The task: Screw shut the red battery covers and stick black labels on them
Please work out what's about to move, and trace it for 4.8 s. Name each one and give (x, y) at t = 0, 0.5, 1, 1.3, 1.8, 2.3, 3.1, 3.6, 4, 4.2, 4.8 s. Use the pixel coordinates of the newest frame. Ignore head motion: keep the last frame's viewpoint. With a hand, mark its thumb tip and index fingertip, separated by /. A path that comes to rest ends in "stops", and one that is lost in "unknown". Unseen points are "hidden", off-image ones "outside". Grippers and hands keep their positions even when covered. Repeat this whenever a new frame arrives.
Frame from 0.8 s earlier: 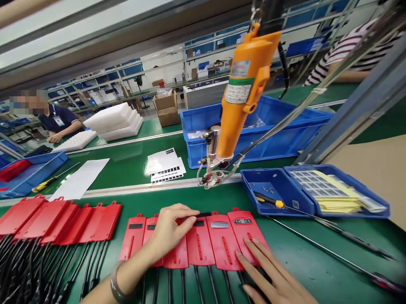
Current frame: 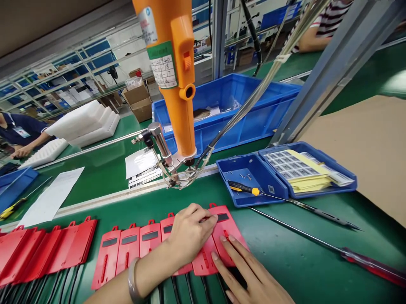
black label strip: (220, 218) (222, 217) (219, 219) (225, 228) (228, 259) (233, 240) hidden hidden hidden hidden (220, 266)
red battery cover with cables: (173, 236) (173, 236) (173, 236) (173, 236) (173, 236) (173, 236) (173, 236) (173, 236) (173, 236) (173, 236) (164, 272)
red battery cover with cables: (203, 251) (203, 251) (203, 251) (203, 251) (203, 251) (199, 252) (191, 266) (189, 273) (206, 245) (201, 246) (172, 262)
red battery cover with cables: (228, 234) (229, 235) (228, 238) (234, 251) outside (241, 283) outside stops
left hand: (215, 221)/(217, 220) (214, 223)/(218, 215) (221, 245)/(213, 195) (223, 245)/(215, 202) (216, 258)/(221, 250) (213, 277)/(197, 213) (174, 237)/(187, 230) (181, 249)/(190, 241) (175, 280)/(162, 206) (177, 282)/(161, 208) (153, 245)/(169, 229)
right hand: (232, 280)/(212, 255) (233, 284)/(211, 253) (240, 264)/(236, 230) (241, 259)/(236, 225) (238, 245)/(220, 222) (238, 236)/(229, 222) (187, 234)/(183, 220) (189, 236)/(185, 227) (207, 209)/(203, 214) (201, 210)/(199, 211) (164, 241)/(163, 228)

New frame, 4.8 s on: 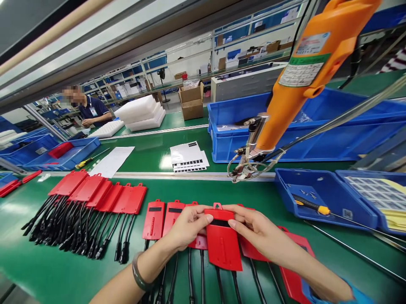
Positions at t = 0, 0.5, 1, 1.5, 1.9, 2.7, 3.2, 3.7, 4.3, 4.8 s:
red battery cover with cables: (154, 220) (154, 220) (154, 220) (154, 220) (154, 220) (154, 220) (154, 220) (176, 229) (177, 242) (164, 221)
red battery cover with cables: (173, 220) (173, 220) (173, 220) (173, 220) (174, 223) (170, 231) (181, 229) (172, 232) stops
red battery cover with cables: (198, 231) (198, 231) (206, 224) (215, 240) (228, 235) (192, 225) stops
red battery cover with cables: (223, 239) (226, 232) (206, 234) stops
left hand: (217, 213)/(222, 211) (210, 232)/(202, 191) (203, 252)/(214, 198) (215, 214)/(217, 219) (176, 246)/(178, 198) (174, 212)/(185, 210) (167, 239)/(163, 193) (178, 257)/(171, 199) (172, 218)/(182, 217) (160, 208)/(160, 195)
right hand: (226, 216)/(215, 209) (229, 206)/(223, 210) (221, 211)/(214, 201) (221, 214)/(213, 211) (231, 202)/(230, 211) (183, 213)/(180, 212) (192, 204)/(190, 208) (184, 214)/(181, 201) (180, 217)/(181, 214) (191, 205)/(187, 209)

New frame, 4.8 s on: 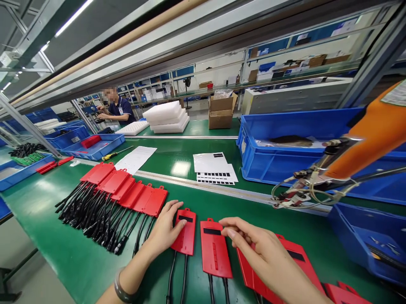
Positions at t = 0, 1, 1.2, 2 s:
red battery cover with cables: (185, 231) (188, 228) (187, 225) (177, 223)
red battery cover with cables: (215, 248) (213, 238) (211, 235) (197, 224)
red battery cover with cables: (265, 266) (261, 250) (260, 249) (271, 254)
red battery cover with cables: (247, 263) (234, 240) (233, 238) (244, 245)
red battery cover with cables: (301, 267) (298, 268) (297, 267) (317, 273)
left hand: (182, 217)/(182, 202) (212, 255)/(209, 216) (208, 250)/(207, 215) (253, 301)/(259, 252)
right hand: (227, 224)/(218, 225) (228, 266)/(236, 226) (232, 266)/(238, 225) (273, 281)/(268, 241)

